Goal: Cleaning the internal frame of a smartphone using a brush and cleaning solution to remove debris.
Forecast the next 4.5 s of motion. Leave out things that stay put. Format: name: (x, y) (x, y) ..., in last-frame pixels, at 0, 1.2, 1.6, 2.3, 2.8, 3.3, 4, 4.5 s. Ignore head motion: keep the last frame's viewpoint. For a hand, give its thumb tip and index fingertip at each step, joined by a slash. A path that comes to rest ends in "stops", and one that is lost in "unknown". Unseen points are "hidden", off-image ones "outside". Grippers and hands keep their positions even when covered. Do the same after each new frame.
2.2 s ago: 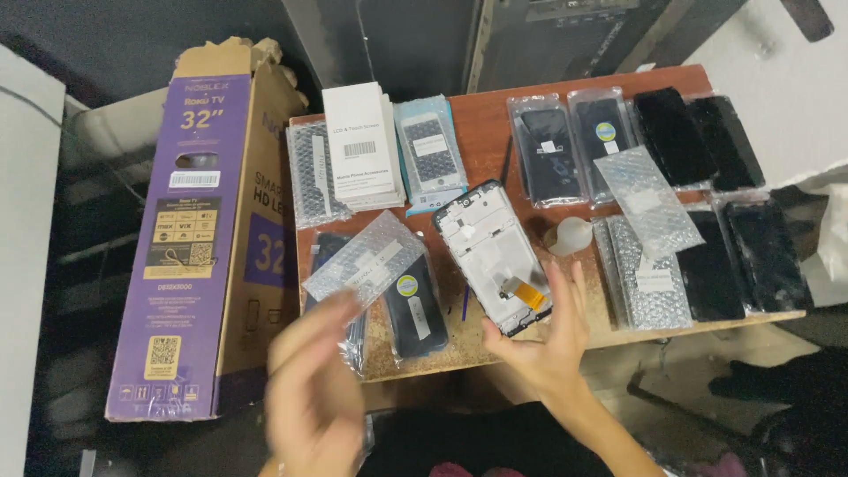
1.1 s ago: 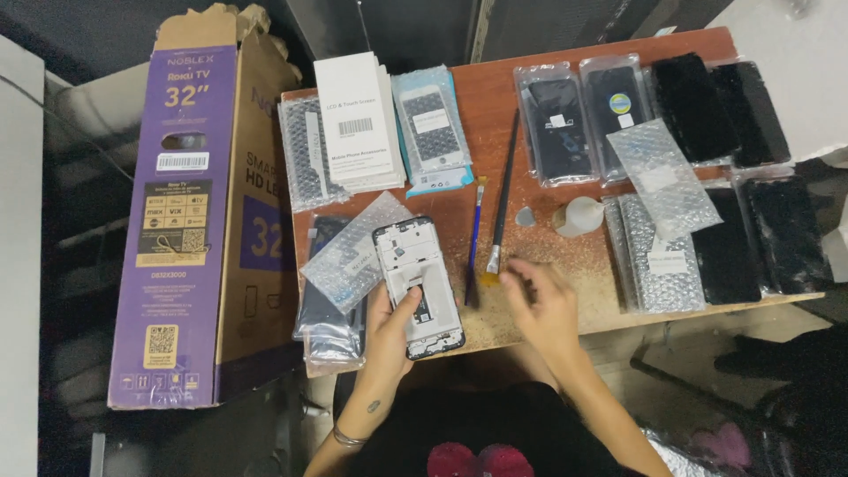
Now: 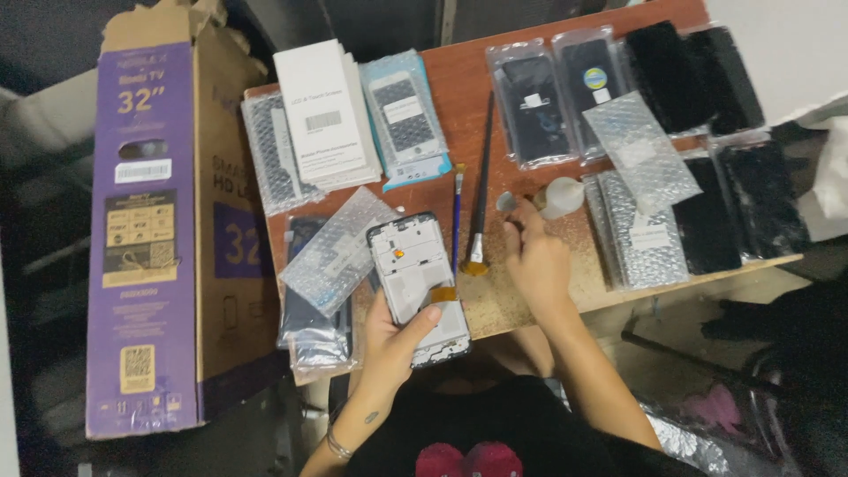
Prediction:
smartphone frame with orange flex cable: (419, 290) (441, 286) (428, 281) (416, 282) (452, 290) (471, 262) (471, 259) (462, 264)
small metal pry pick: (505, 201) (498, 204) (508, 221) (518, 303) hidden hidden hidden (550, 270)
left hand: (443, 312)/(419, 271) (430, 281)/(429, 254) (425, 279)/(426, 255) (389, 302)/(450, 256) (417, 305)/(487, 268) (442, 268)/(508, 253) (443, 272)/(508, 253) (413, 283)/(505, 254)
right hand: (506, 226)/(522, 209) (494, 209)/(513, 202) (503, 230)/(502, 237) (522, 306)/(526, 337) (511, 343)/(501, 333) (501, 306)/(500, 307) (502, 300)/(504, 303) (551, 270)/(550, 267)

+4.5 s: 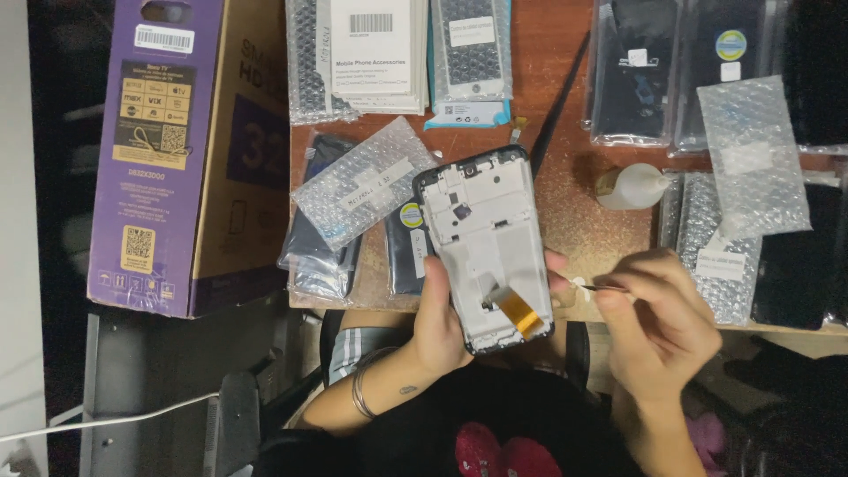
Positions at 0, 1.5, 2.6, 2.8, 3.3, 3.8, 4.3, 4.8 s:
smartphone frame with orange flex cable: (488, 250) (435, 266) (469, 310) (459, 328) (442, 339) (446, 357) (443, 324) (448, 361)
small metal pry pick: (592, 288) hidden (535, 323) (519, 321) (514, 310) (510, 333) (492, 308) (479, 320)
left hand: (423, 258)/(544, 251) (378, 307)/(499, 262) (442, 309)/(497, 300) (438, 324)/(494, 318) (403, 336)/(478, 334) (409, 355)/(479, 353) (426, 350)/(454, 305) (438, 366)/(470, 347)
right hand: (593, 289)/(593, 284) (467, 346)/(457, 336) (552, 323)/(556, 322) (531, 322)/(539, 322) (527, 315)/(537, 294) (522, 340)/(527, 330) (503, 321)/(504, 294) (494, 328)/(493, 306)

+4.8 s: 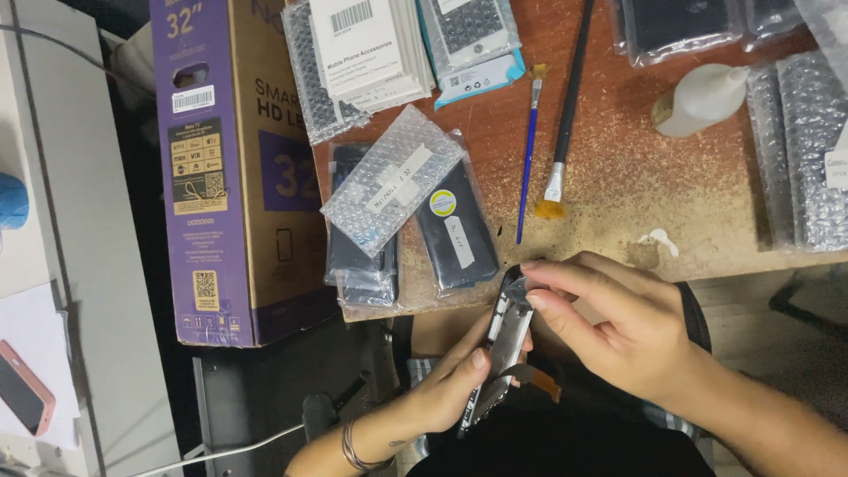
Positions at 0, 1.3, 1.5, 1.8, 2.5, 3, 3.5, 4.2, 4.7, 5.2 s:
smartphone frame with orange flex cable: (500, 348) (512, 363) (510, 361) (509, 359) (520, 376) (517, 366) (512, 364) (513, 372) stops
small metal pry pick: (518, 291) (520, 319) (517, 325) (529, 310) (540, 328) (528, 329) (520, 322) (520, 328) (513, 345) (551, 318)
left hand: (482, 354)/(528, 330) (488, 366)/(536, 364) (488, 366)/(534, 359) (488, 370)/(531, 365) (490, 392)/(542, 384) (495, 379)/(541, 368) (480, 366)/(535, 371) (479, 372)/(543, 388) (470, 367)/(549, 392) (470, 363)/(548, 387)
right hand: (539, 298)/(531, 272) (541, 316)/(538, 299) (539, 324)/(532, 306) (542, 326)/(532, 305) (553, 347)/(552, 321) (552, 332)/(545, 312) (534, 337)/(528, 318) (529, 343)/(529, 327) (527, 351)/(534, 335) (525, 345)/(525, 330)

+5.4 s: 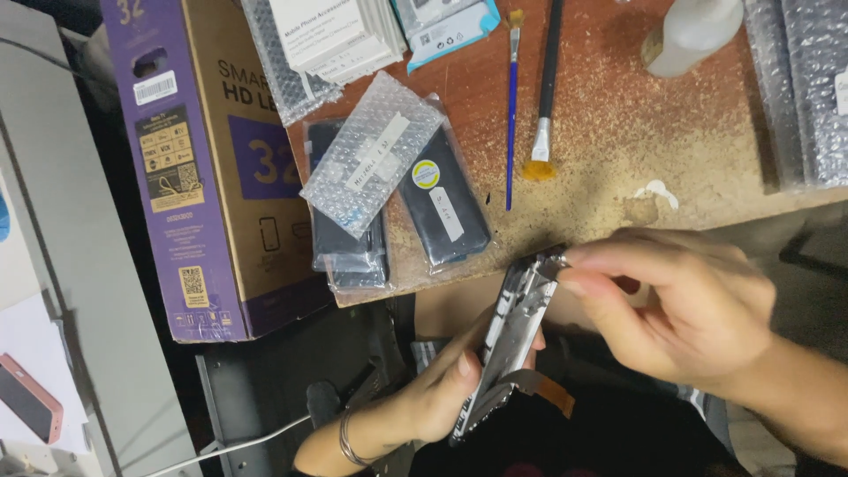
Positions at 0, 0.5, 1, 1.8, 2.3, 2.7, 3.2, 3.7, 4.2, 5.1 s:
smartphone frame with orange flex cable: (509, 343) (524, 351) (522, 365) (525, 335) (513, 322) (518, 345) (521, 339) (526, 325) (520, 316) (508, 289)
small metal pry pick: (553, 268) (562, 367) (542, 332) (545, 320) (523, 315) (514, 310) (505, 323) (486, 344) (491, 348) (501, 353)
left hand: (460, 358)/(542, 349) (470, 414)/(539, 302) (479, 389)/(546, 359) (510, 376)/(523, 270) (500, 354)/(515, 265) (479, 330)/(549, 362) (472, 318)/(552, 377) (466, 307)/(549, 384) (474, 294)/(558, 333) (483, 277)/(508, 229)
right hand: (567, 273)/(581, 251) (581, 364)/(602, 343) (553, 368)/(550, 346) (558, 315)/(561, 298) (536, 319)/(539, 300) (531, 317)/(532, 299) (518, 332)/(525, 310) (504, 349)/(505, 332) (495, 362)/(497, 345) (510, 354)/(509, 348)

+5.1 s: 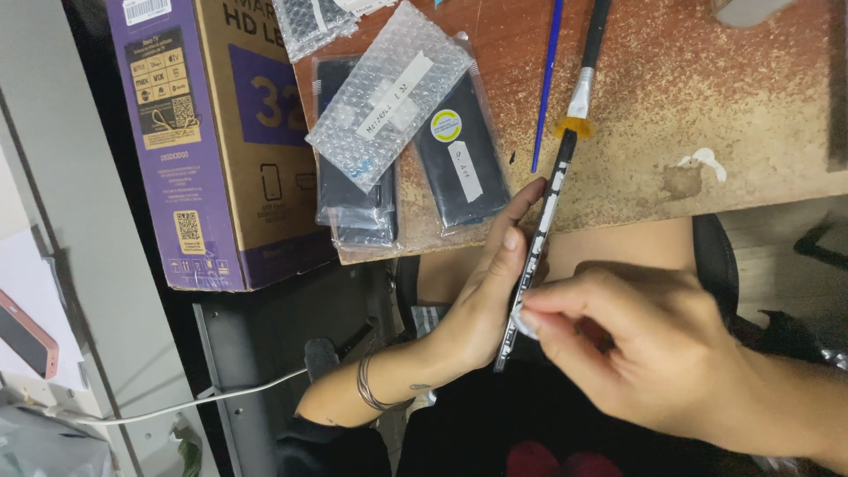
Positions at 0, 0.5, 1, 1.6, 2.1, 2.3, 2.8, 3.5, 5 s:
smartphone frame with orange flex cable: (535, 252) (535, 262) (540, 272) (585, 344) (579, 365) (555, 344) (541, 359) (539, 325) (555, 330)
small metal pry pick: (525, 321) (536, 293) (560, 255) (713, 210) (708, 300) (699, 317) (668, 321) (625, 305) (658, 274)
left hand: (512, 236)/(538, 187) (515, 246)/(542, 196) (526, 260)/(548, 204) (527, 404)/(581, 262) (546, 410)/(612, 329) (557, 437)/(616, 337) (540, 430)/(578, 307) (543, 394)/(574, 275) (549, 404)/(595, 289)
right hand: (535, 322)/(534, 315) (550, 289)/(561, 290) (577, 242)/(586, 242) (745, 193)/(788, 183) (733, 310)/(796, 231) (714, 328)/(769, 291) (753, 322)/(703, 312) (709, 353)/(638, 309) (748, 313)/(669, 271)

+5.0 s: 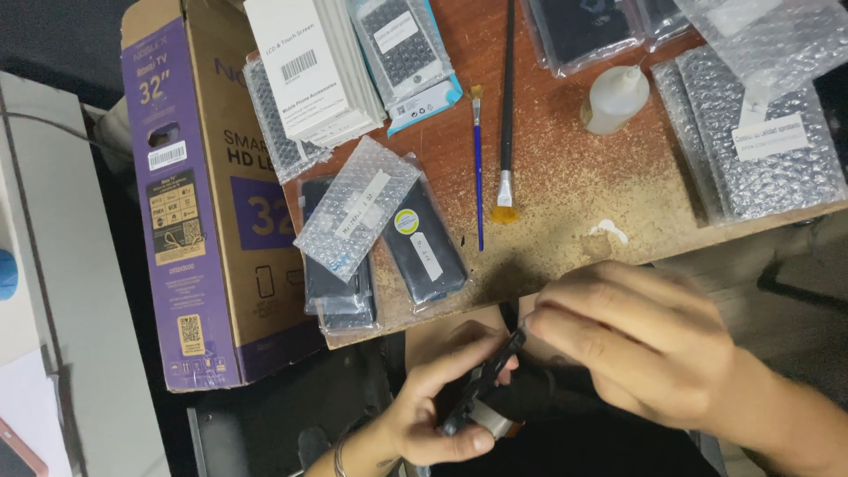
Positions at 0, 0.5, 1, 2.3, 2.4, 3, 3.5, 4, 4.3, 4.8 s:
smartphone frame with orange flex cable: (484, 378) (484, 379) (470, 377) (477, 389) (457, 387) (475, 400) stops
small metal pry pick: (525, 325) hidden hidden hidden hidden (542, 340) (543, 334) (543, 327) hidden hidden
left hand: (485, 440)/(510, 342) (484, 437)/(522, 343) (476, 429)/(522, 370) (473, 390)/(510, 367) (463, 387)/(499, 366) (468, 397)/(479, 375) (468, 397)/(472, 370) (465, 392)/(468, 361) stops
right hand: (575, 343)/(536, 321) (579, 334)/(565, 322) (592, 341)/(546, 320) (552, 336)/(543, 312) (542, 342)/(531, 323) (565, 338)/(541, 306) (559, 334)/(540, 303) (567, 324)/(549, 297) (558, 324)/(542, 291) (554, 320)/(540, 291)

